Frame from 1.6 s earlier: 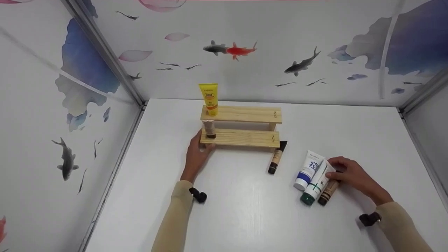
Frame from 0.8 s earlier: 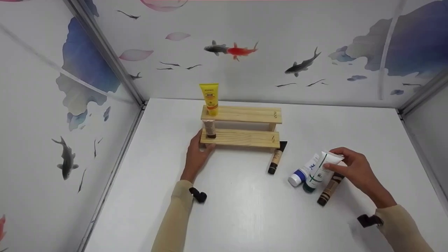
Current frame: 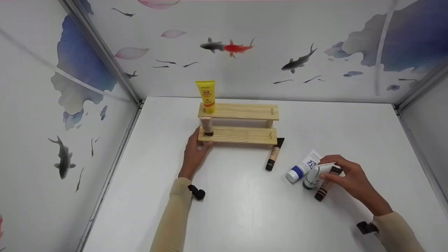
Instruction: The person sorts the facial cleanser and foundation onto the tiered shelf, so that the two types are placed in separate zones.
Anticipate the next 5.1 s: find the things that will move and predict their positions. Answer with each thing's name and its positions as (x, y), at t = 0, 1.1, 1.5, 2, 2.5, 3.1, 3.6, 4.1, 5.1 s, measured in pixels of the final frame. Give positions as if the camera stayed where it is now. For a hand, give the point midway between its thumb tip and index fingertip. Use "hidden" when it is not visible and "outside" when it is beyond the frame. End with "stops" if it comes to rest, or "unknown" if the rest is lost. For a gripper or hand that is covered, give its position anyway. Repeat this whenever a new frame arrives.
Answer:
white tube with green cap: (317, 175) (319, 169) (324, 157) (323, 148) (321, 140) (315, 136) (307, 133) (303, 129) (289, 116)
right hand: (322, 171) (326, 166) (332, 154) (331, 144) (327, 138) (321, 133) (313, 131) (308, 127) (295, 113)

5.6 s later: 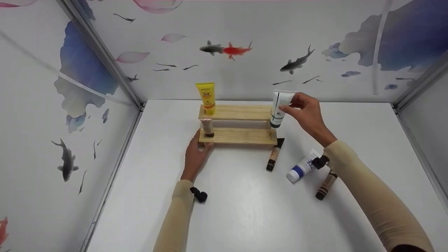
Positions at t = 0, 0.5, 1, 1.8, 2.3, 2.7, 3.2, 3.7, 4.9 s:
white tube with green cap: (280, 108) (271, 106) (264, 101) (251, 99) (240, 98) (236, 96) (231, 96) stops
right hand: (284, 104) (275, 101) (268, 97) (256, 95) (244, 94) (239, 93) (234, 93) stops

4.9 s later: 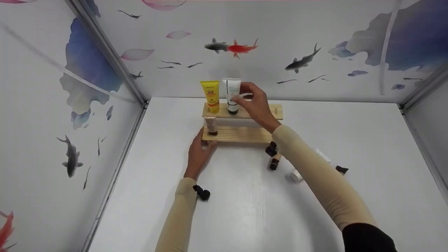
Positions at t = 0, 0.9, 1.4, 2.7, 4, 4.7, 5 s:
right hand: (238, 93) (276, 100) (291, 107) (321, 127) (336, 147) (329, 155) (325, 158)

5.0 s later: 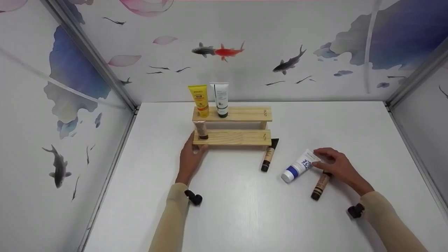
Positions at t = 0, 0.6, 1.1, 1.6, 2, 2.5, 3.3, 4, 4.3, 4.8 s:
white tube with blue band: (300, 166) (300, 166) (300, 165) (301, 162) (299, 159) (300, 156) (307, 150) stops
right hand: (315, 158) (314, 161) (315, 159) (315, 156) (312, 153) (311, 149) (315, 143) (313, 147) (310, 150) (308, 149)

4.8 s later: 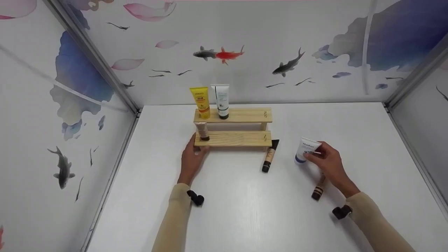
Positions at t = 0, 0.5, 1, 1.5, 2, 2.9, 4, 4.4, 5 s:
white tube with blue band: (305, 150) (306, 150) (306, 150) (306, 145) (309, 138) (309, 128) (307, 123) stops
right hand: (308, 150) (309, 151) (309, 149) (310, 143) (311, 137) (312, 127) (310, 123) stops

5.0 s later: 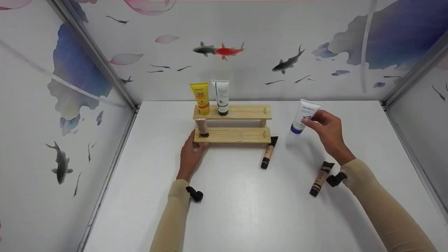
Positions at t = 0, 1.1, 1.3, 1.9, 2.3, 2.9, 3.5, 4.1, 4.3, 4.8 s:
white tube with blue band: (304, 117) (295, 112) (293, 112) (287, 108) (286, 106) (281, 102) (272, 101) (261, 101) (257, 102) (248, 100)
right hand: (307, 117) (298, 111) (296, 110) (290, 107) (288, 105) (283, 101) (275, 99) (265, 99) (260, 100) (252, 98)

